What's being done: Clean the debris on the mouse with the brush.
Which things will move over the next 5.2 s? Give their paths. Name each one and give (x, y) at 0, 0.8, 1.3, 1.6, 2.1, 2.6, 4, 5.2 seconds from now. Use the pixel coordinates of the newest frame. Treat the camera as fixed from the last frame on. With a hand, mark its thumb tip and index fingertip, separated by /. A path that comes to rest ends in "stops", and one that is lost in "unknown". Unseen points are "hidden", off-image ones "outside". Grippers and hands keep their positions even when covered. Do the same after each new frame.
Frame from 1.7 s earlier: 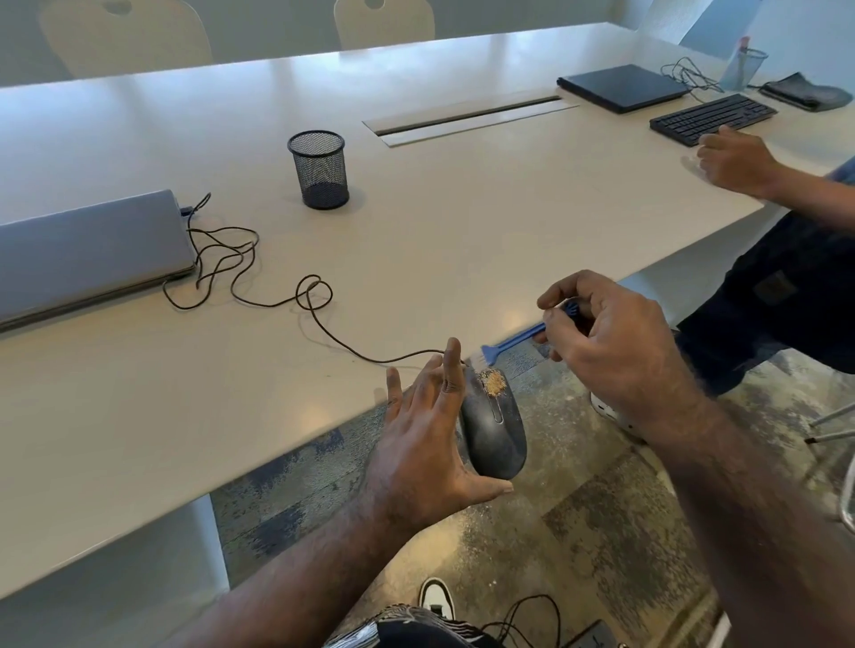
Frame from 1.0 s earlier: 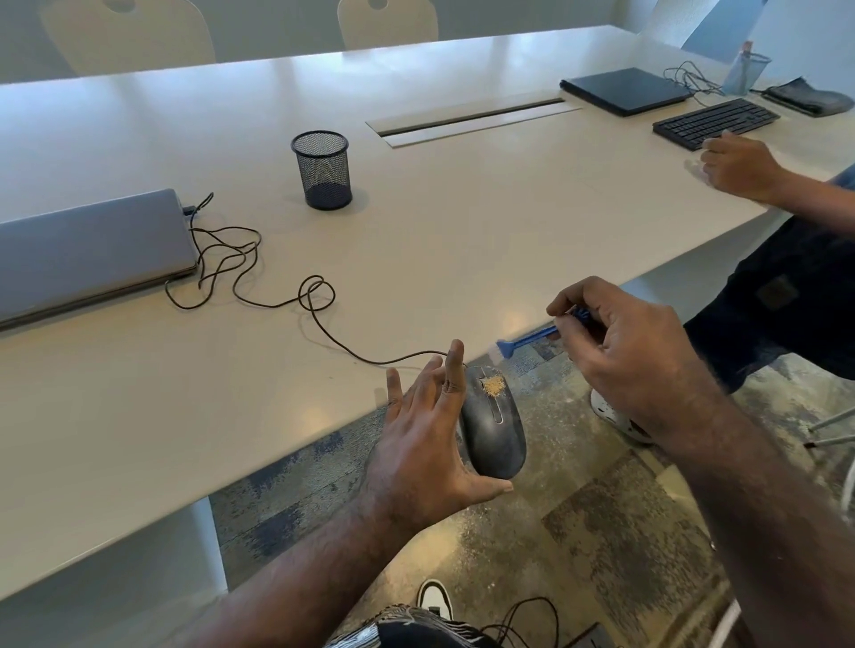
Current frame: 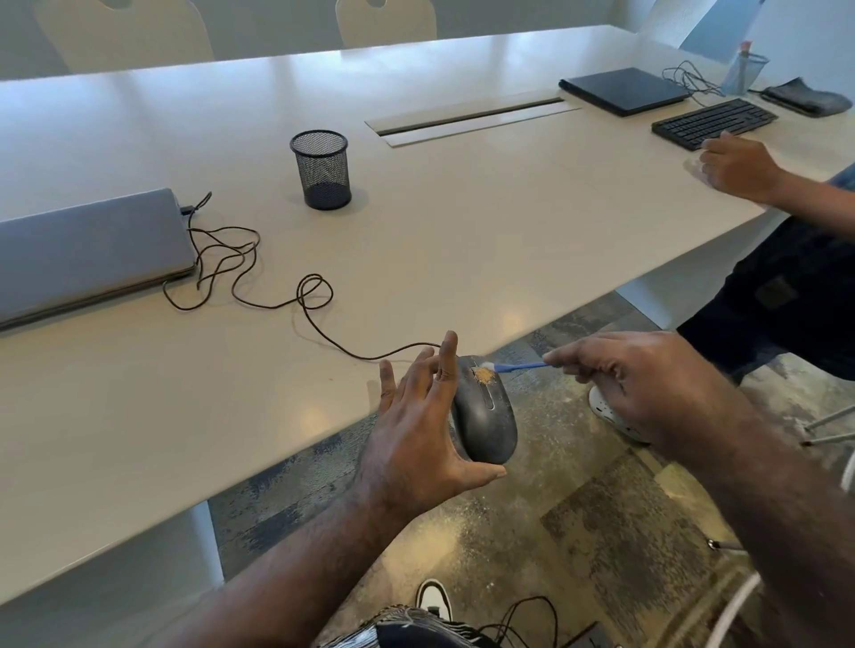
dark gray wired mouse: (484, 410) (492, 411) (492, 409) (493, 410) (492, 408) (492, 407) (486, 400) (476, 389)
small blue brush with white bristles: (528, 365) (525, 357) (521, 363) (528, 353) (519, 360) (517, 368) (528, 371) (543, 412)
left hand: (516, 471)/(441, 325) (521, 473)/(452, 325) (521, 470)/(452, 323) (521, 471)/(453, 324) (520, 470)/(447, 321) (526, 470)/(437, 318) (518, 461)/(436, 313) (515, 448)/(421, 307)
right hand: (586, 372)/(546, 352) (581, 366)/(545, 348) (576, 371)/(539, 352) (583, 360)/(549, 342) (573, 367)/(535, 348) (550, 352)/(531, 357) (582, 383)/(542, 369) (592, 407)/(558, 401)

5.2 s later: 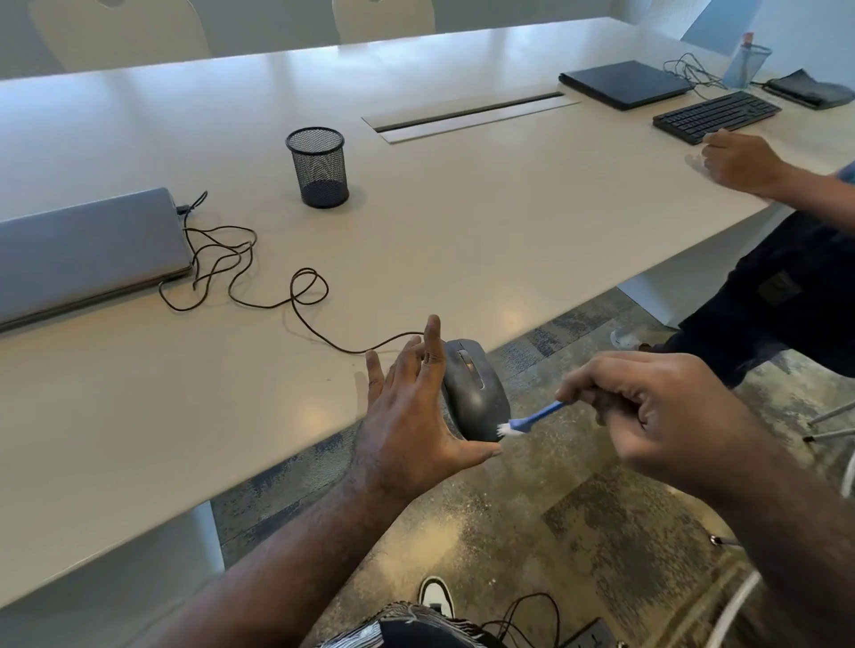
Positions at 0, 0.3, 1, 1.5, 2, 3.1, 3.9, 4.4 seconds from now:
dark gray wired mouse: (474, 390) (484, 395) (486, 411) (493, 418) (487, 416) (485, 409) (474, 398) (466, 387)
small blue brush with white bristles: (542, 413) (515, 413) (508, 353) (498, 361) (497, 396) (527, 373) (517, 372) (522, 397)
left hand: (514, 449)/(418, 307) (521, 456)/(429, 311) (517, 474)/(434, 321) (523, 483)/(438, 323) (520, 482)/(435, 321) (516, 473)/(437, 317) (505, 460)/(420, 311) (501, 446)/(403, 304)
right hand: (593, 407)/(557, 402) (549, 407)/(522, 398) (563, 369)/(530, 344) (552, 371)/(517, 356) (550, 389)/(514, 381) (573, 359)/(542, 352) (570, 361)/(536, 356) (582, 385)/(544, 382)

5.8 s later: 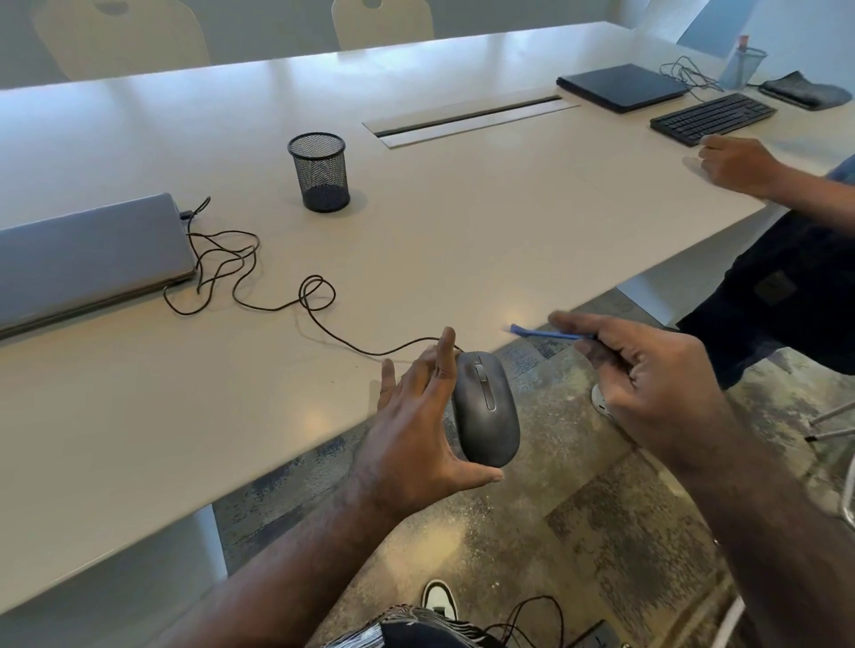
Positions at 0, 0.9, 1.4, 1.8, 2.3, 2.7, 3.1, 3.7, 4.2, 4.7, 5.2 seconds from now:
dark gray wired mouse: (485, 409) (489, 416) (489, 417) (487, 418) (480, 408) (472, 398) (464, 388) (459, 380) (453, 381) (460, 389) (465, 394)
small blue brush with white bristles: (552, 335) (526, 342) (487, 380) (502, 407) (535, 393) (527, 400) (518, 405) (521, 389) (532, 384) (525, 395) (538, 377)
left hand: (514, 476)/(437, 320) (516, 485)/(447, 327) (515, 484)/(439, 325) (515, 484)/(438, 326) (511, 473)/(429, 319) (506, 462)/(415, 314) (503, 447)/(401, 306) (498, 439)/(396, 299) (492, 437)/(383, 301) (500, 445)/(393, 307) (502, 453)/(401, 308)
right hand: (584, 347)/(560, 315) (572, 338)/(539, 326) (535, 369)/(502, 363) (545, 384)/(510, 385) (583, 372)/(550, 367) (571, 374)/(540, 372) (560, 382)/(530, 378) (557, 385)/(531, 375) (575, 375)/(553, 363) (567, 386)/(544, 376) (583, 374)/(555, 360)

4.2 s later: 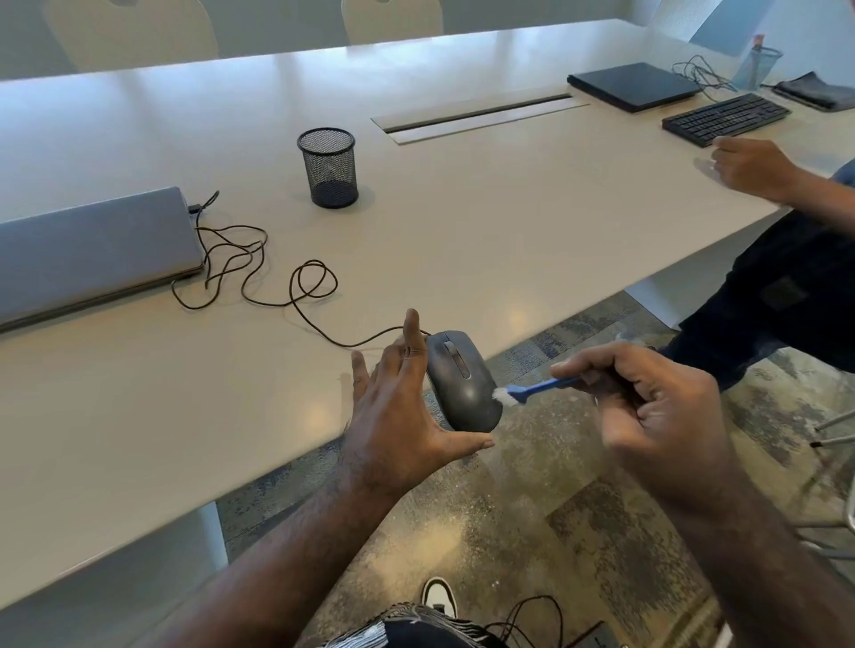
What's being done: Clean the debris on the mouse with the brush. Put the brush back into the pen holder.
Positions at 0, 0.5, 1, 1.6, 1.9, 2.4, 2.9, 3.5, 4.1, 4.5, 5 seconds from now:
dark gray wired mouse: (464, 382) (470, 389) (475, 395) (484, 400) (481, 398) (482, 399) (482, 402) (411, 346) (349, 342) stops
small blue brush with white bristles: (544, 386) (537, 397) (549, 379) (490, 344) (477, 337) (480, 344) (506, 346) (551, 308) (547, 281) (539, 269) (469, 223)
left hand: (501, 439)/(394, 300) (509, 448)/(404, 306) (511, 456)/(412, 307) (517, 463)/(431, 308) (511, 461)/(427, 308) (511, 463)/(429, 308) (511, 469)/(431, 312) (447, 401)/(344, 269) (380, 381)/(282, 281) (375, 381)/(288, 285) (231, 312)/(208, 280)
right hand: (587, 379)/(566, 366) (580, 390)/(557, 379) (596, 378)/(568, 363) (541, 345)/(511, 333) (521, 333)/(492, 323) (528, 340)/(498, 332) (552, 336)/(518, 328) (608, 286)/(590, 277) (600, 257)/(581, 250) (588, 243)/(569, 238) (515, 196)/(518, 176)

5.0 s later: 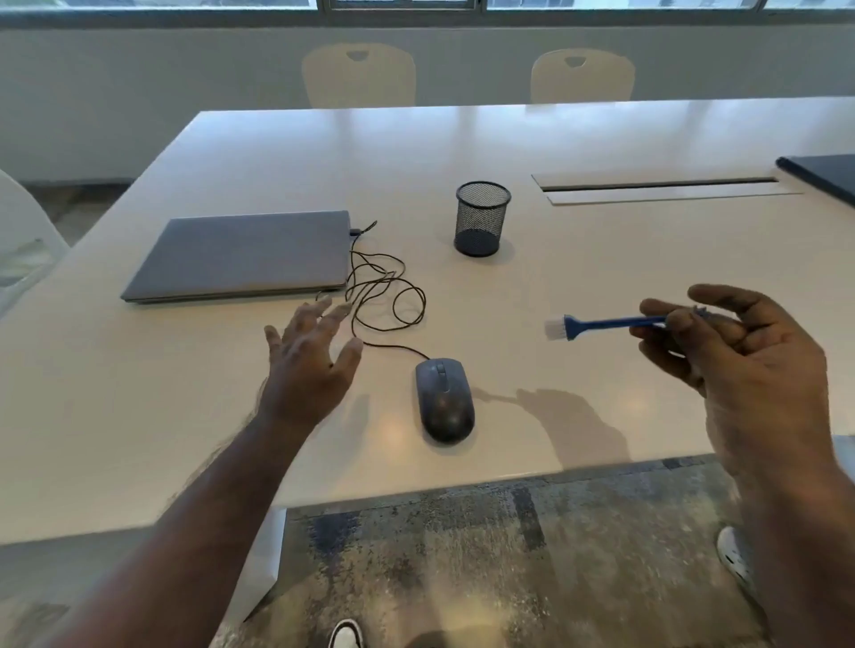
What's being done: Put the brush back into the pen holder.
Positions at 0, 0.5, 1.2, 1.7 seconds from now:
small blue brush with white bristles: (617, 323) (509, 166) (500, 169) hidden
left hand: (354, 339)/(345, 303) (312, 329)/(293, 291) (313, 329)/(298, 296) (301, 313)/(302, 292)
right hand: (686, 310)/(697, 287) (533, 155)/(532, 152) (479, 190)/(487, 185) (459, 203)/(460, 189)

